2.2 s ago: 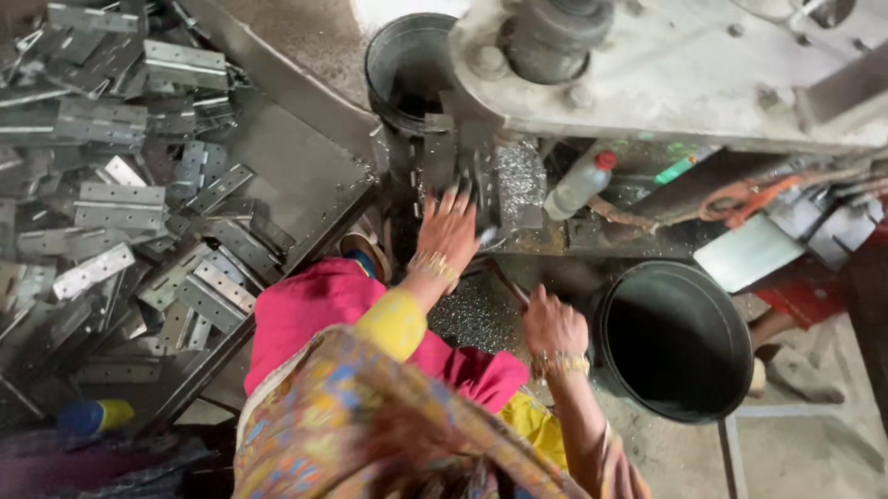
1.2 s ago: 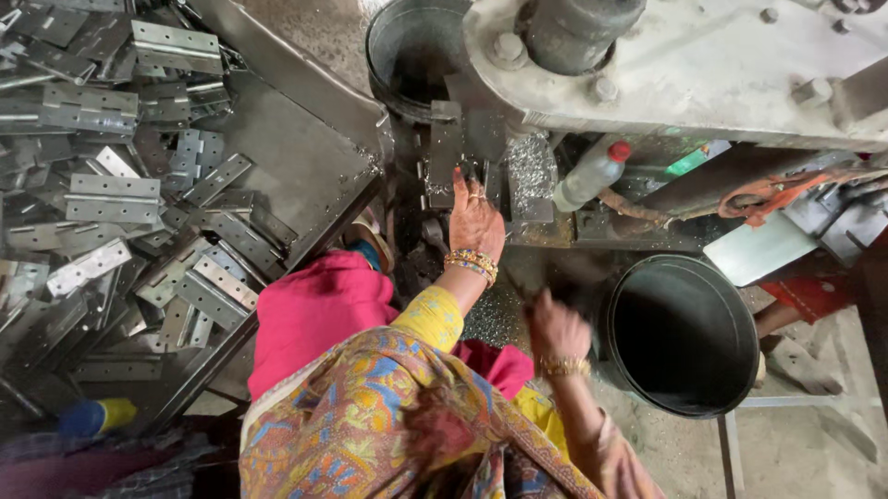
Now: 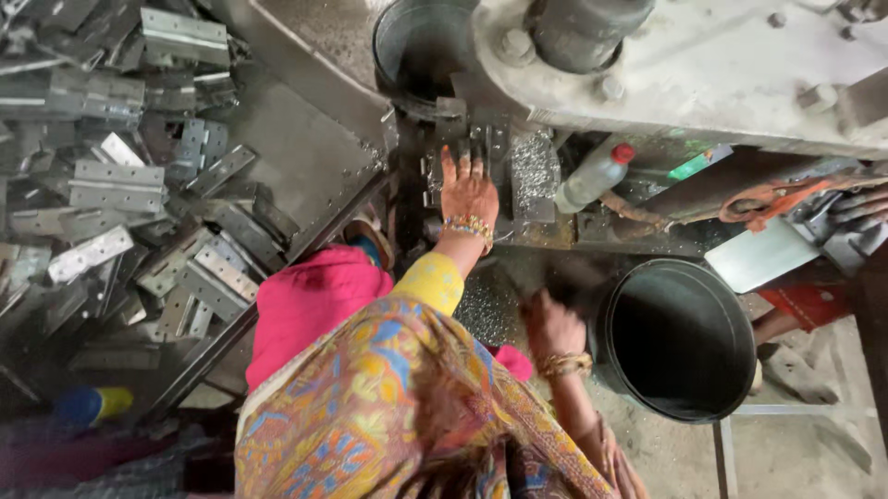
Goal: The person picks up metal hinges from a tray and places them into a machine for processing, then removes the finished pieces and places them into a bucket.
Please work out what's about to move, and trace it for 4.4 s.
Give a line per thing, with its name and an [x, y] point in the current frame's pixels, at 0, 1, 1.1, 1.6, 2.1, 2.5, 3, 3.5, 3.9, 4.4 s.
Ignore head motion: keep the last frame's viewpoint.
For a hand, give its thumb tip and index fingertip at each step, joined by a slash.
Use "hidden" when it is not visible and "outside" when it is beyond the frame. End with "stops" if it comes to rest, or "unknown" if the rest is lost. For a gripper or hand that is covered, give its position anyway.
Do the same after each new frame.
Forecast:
bent metal lever handle: [505, 280] [502, 282] [501, 278] [544, 259] [521, 247] [506, 280] [506, 274] [511, 286] [511, 284] [509, 260]
steel hinge: [221, 171] [236, 168] [253, 170] [480, 231] [482, 192] [485, 179] [489, 173] [486, 166] [489, 158] [485, 172]
left hand: [485, 188]/[480, 176] [239, 168]/[234, 164] [258, 166]/[257, 168] [472, 247]/[473, 227] [482, 215]/[479, 207] [493, 205]/[484, 194] [489, 206]/[482, 191] [486, 193]/[482, 187] [486, 185]/[483, 174] [480, 220]/[477, 198]
right hand: [520, 317]/[535, 314] [523, 330]/[542, 331] [526, 329]/[543, 328] [484, 273]/[497, 242] [539, 264]/[559, 252] [525, 323]/[543, 313] [518, 325]/[534, 323] [532, 326]/[549, 323] [532, 328]/[551, 324] [542, 282]/[549, 293]

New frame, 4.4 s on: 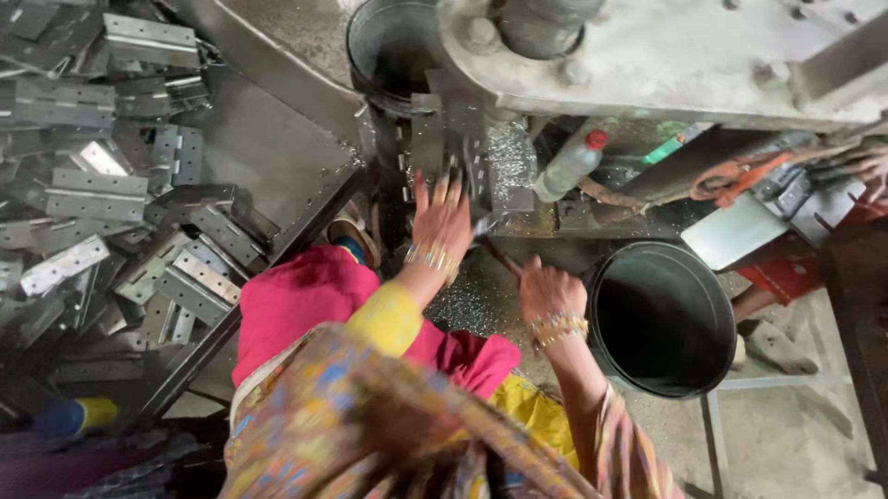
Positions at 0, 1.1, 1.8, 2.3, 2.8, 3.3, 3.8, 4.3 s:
bent metal lever handle: [497, 252] [497, 264] [493, 269] [497, 270] [494, 272] [488, 271] [502, 274] [490, 276]
steel hinge: [469, 166] [472, 162] [467, 145] [474, 153] [438, 152] [468, 133] stops
steel hinge: hidden hidden hidden hidden hidden [216, 207] [288, 206] [310, 188]
left hand: [466, 214]/[462, 192] [476, 196]/[471, 178] [471, 183]/[465, 173] [470, 192]/[469, 174] [461, 180]/[462, 162] [263, 228]/[246, 229] [314, 226]/[293, 218] [301, 199]/[297, 191]
right hand: [530, 272]/[538, 283] [518, 321]/[530, 312] [518, 315]/[535, 299] [507, 323]/[519, 314] [517, 325]/[528, 319] [512, 324]/[527, 325] [522, 327]/[537, 322] [511, 328]/[525, 326]

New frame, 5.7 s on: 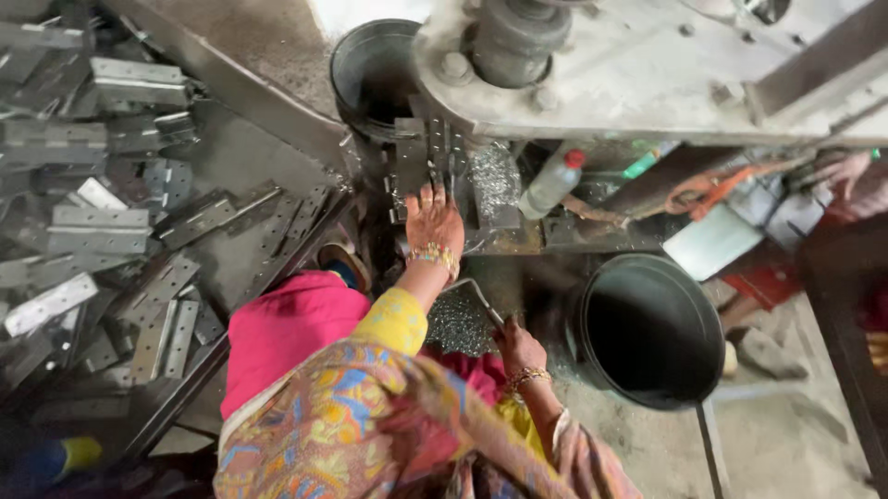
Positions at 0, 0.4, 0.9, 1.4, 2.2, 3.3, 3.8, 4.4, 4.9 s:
bent metal lever handle: [472, 284] [476, 286] [472, 285] [499, 281] [488, 276] [477, 285] [481, 294] [484, 298] [480, 283]
steel hinge: [438, 187] [444, 178] [447, 166] [480, 191] [454, 204] [451, 166] [454, 173] [451, 178] [455, 167]
steel hinge: [198, 223] [198, 223] [198, 223] [198, 223] [198, 223] [198, 223] [198, 223] [198, 223] [247, 214]
left hand: [455, 212]/[451, 200] [454, 205]/[452, 190] [448, 197]/[444, 189] [471, 222]/[472, 212] [452, 226]/[447, 217] [456, 208]/[451, 196] [457, 208]/[451, 193] [460, 212]/[459, 188] [280, 218]/[278, 211]
right hand: [500, 331]/[514, 325] [498, 333]/[511, 331] [496, 336]/[509, 333] [514, 287]/[516, 292] [521, 296]/[527, 287] [495, 336]/[509, 334] [497, 338]/[514, 338] [503, 346]/[517, 339] [525, 293]/[537, 292]

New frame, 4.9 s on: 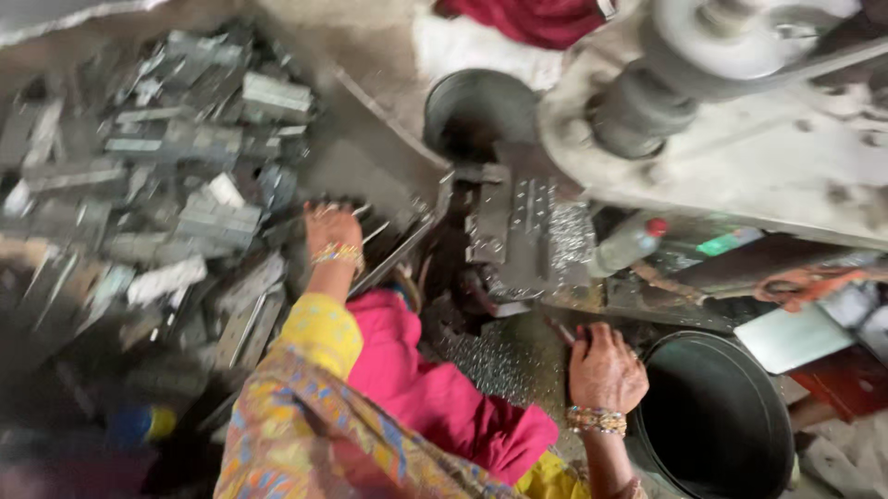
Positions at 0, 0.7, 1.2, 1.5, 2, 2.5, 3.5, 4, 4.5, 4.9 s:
steel hinge: [330, 211] [314, 209] [506, 241] [533, 260] [527, 234] [534, 223] [540, 200] [527, 196] [526, 193] [537, 290]
left hand: [346, 217]/[345, 210] [311, 218]/[312, 218] [470, 238]/[471, 213] [514, 275]/[509, 263] [519, 255]/[511, 244] [518, 248]/[514, 235] [523, 225]/[521, 209] [519, 234]/[515, 218] [523, 232]/[523, 214] [511, 298]/[517, 287]
right hand: [580, 329]/[593, 329] [578, 326]/[589, 321] [564, 337]/[586, 324] [563, 343]/[580, 338] [552, 363]/[568, 363] [551, 369]/[569, 371] [542, 367]/[559, 367] [541, 374]/[557, 374] [545, 373]/[557, 372] [560, 345]/[578, 341]

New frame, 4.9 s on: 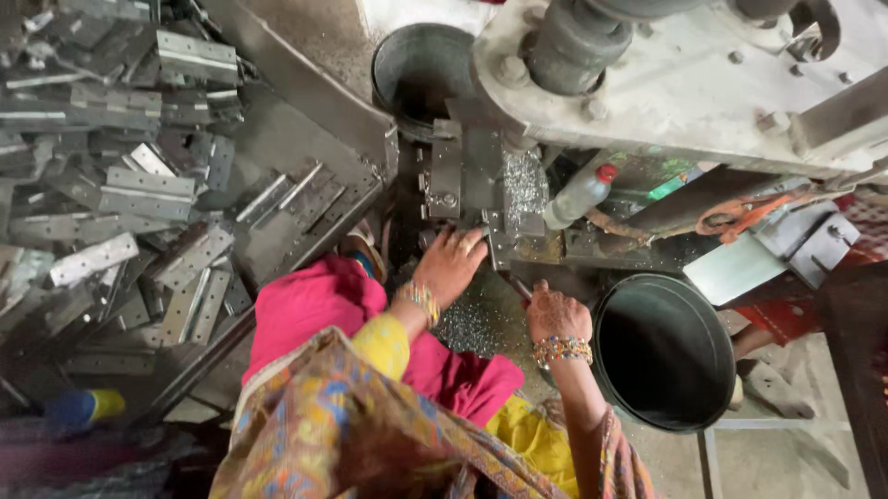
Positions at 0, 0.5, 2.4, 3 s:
bent metal lever handle: [511, 279] [510, 276] [476, 278] [483, 281]
steel hinge: [488, 238] [479, 206] [446, 168] [463, 157]
left hand: [473, 258]/[479, 246] [480, 231]/[476, 223] [449, 197]/[446, 196] [467, 186]/[464, 165]
right hand: [524, 300]/[541, 295] [528, 299]/[543, 295] [489, 322]/[497, 323] [500, 322]/[517, 325]

